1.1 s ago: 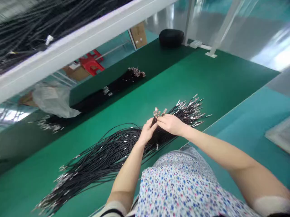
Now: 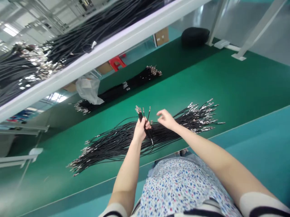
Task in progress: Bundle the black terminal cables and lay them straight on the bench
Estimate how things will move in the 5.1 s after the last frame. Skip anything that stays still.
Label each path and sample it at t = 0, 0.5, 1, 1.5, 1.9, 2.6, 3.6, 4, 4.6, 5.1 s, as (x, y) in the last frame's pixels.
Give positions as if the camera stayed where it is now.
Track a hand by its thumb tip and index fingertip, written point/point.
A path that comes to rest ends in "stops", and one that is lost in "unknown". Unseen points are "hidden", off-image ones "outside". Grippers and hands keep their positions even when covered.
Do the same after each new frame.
bunch of black terminal cables: (142, 122) (142, 127) (127, 128) (168, 122) (163, 121) (156, 132) (146, 125) (166, 126) (170, 122) (164, 122)
left hand: (146, 117)/(147, 120) (141, 130)/(144, 131) (131, 127)/(134, 130) (172, 122)/(170, 125) (168, 121)/(166, 125) (161, 141)/(161, 138) (150, 127)/(151, 128) (170, 129)/(171, 129) (176, 125)/(177, 123) (169, 125)/(172, 125)
right hand: (157, 119)/(155, 115) (148, 115)/(148, 118) (180, 128)/(182, 131) (181, 123)/(184, 126) (181, 131)/(182, 134) (160, 132)/(163, 135) (150, 139)/(153, 144) (170, 133)/(170, 139) (193, 125)/(191, 128) (164, 129)/(167, 134)

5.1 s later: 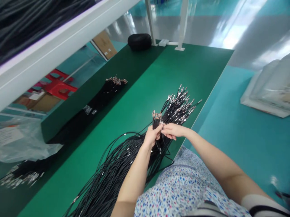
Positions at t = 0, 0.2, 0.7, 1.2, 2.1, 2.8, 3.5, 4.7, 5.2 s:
bunch of black terminal cables: (156, 125) (155, 127) (153, 135) (149, 147) (157, 136) (149, 120) (158, 113) (151, 137) (141, 140)
right hand: (161, 132)/(166, 135) (161, 132)/(164, 135) (162, 136)/(162, 139) (164, 149)/(159, 147) (177, 115)/(177, 122) (182, 103)/(184, 111) (181, 105)/(182, 112) (163, 150)/(168, 153) (180, 120)/(181, 124)

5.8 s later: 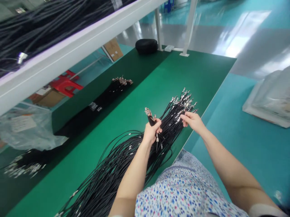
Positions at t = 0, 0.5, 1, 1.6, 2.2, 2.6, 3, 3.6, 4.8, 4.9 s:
bunch of black terminal cables: (152, 123) (154, 132) (151, 135) (155, 133) (147, 130) (149, 129) (157, 131) (142, 133) (147, 134) (149, 136)
left hand: (162, 122)/(160, 123) (165, 132)/(165, 131) (161, 132)/(162, 132) (164, 131)/(165, 132) (156, 126)/(156, 129) (159, 126)/(160, 127) (168, 131)/(168, 129) (148, 128)/(149, 133) (158, 134)/(156, 133) (160, 136)/(160, 133)
right hand: (180, 116)/(184, 121) (163, 137)/(170, 139) (165, 138)/(168, 143) (165, 137)/(168, 141) (178, 120)/(183, 122) (176, 127)/(178, 129) (164, 140)/(163, 141) (182, 113)/(184, 116) (162, 143)/(165, 140) (163, 143)/(165, 140)

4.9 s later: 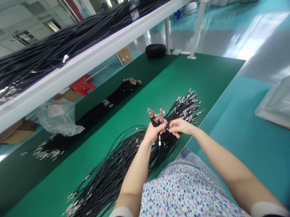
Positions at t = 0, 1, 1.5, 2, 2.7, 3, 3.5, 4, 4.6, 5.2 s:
bunch of black terminal cables: (156, 124) (158, 123) (157, 129) (158, 133) (149, 126) (155, 127) (150, 133) (143, 129) (143, 130) (147, 130)
left hand: (167, 124)/(166, 122) (168, 121)/(169, 126) (166, 126)/(165, 133) (169, 137)/(165, 140) (159, 126)/(156, 130) (165, 127)/(164, 127) (160, 131)/(159, 132) (152, 126)/(151, 131) (152, 127)/(152, 128) (156, 128)/(157, 125)
right hand: (169, 131)/(171, 130) (193, 120)/(195, 122) (179, 117)/(184, 118) (163, 131)/(163, 134) (185, 121)/(188, 126) (170, 127)/(175, 132) (171, 127)/(172, 129) (178, 122)/(179, 123) (169, 129)/(167, 129) (157, 130)/(160, 130)

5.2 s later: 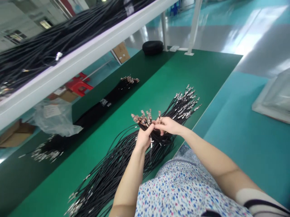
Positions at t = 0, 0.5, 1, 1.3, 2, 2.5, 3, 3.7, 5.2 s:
bunch of black terminal cables: (145, 127) (145, 125) (144, 124) (148, 128) (141, 136) (145, 141) (137, 130) (127, 136) (133, 128)
left hand: (154, 125)/(155, 122) (153, 121)/(152, 123) (153, 124)/(151, 117) (158, 129)/(157, 130) (154, 133)/(154, 132) (155, 143)/(153, 137) (145, 127)/(146, 129) (138, 135)/(138, 138) (142, 126)/(140, 129)
right hand: (155, 126)/(158, 127) (179, 116)/(179, 118) (196, 111)/(197, 113) (188, 115)/(190, 115) (211, 133)/(210, 132) (160, 134)/(162, 133) (178, 122)/(180, 125) (157, 133)/(162, 137) (183, 119)/(184, 120)

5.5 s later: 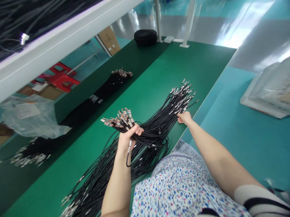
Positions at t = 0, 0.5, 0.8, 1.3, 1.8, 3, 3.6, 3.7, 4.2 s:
bunch of black terminal cables: (127, 128) (144, 128) (141, 135) (132, 127) (123, 133) (131, 130) (138, 120) (142, 119) (148, 117)
left hand: (138, 126)/(136, 130) (156, 128)/(154, 125) (153, 133)/(150, 128) (144, 125)/(141, 128) (134, 129)/(133, 133) (143, 127)/(142, 132) (148, 118)/(150, 119) (151, 118)/(151, 119) (157, 120)/(156, 118)
right hand: (177, 115)/(179, 116) (158, 130)/(161, 133) (150, 139)/(151, 140) (175, 117)/(179, 118) (184, 115)/(183, 117) (181, 113)/(183, 115) (157, 122)/(161, 126) (154, 119)/(157, 124) (154, 121)/(160, 118)

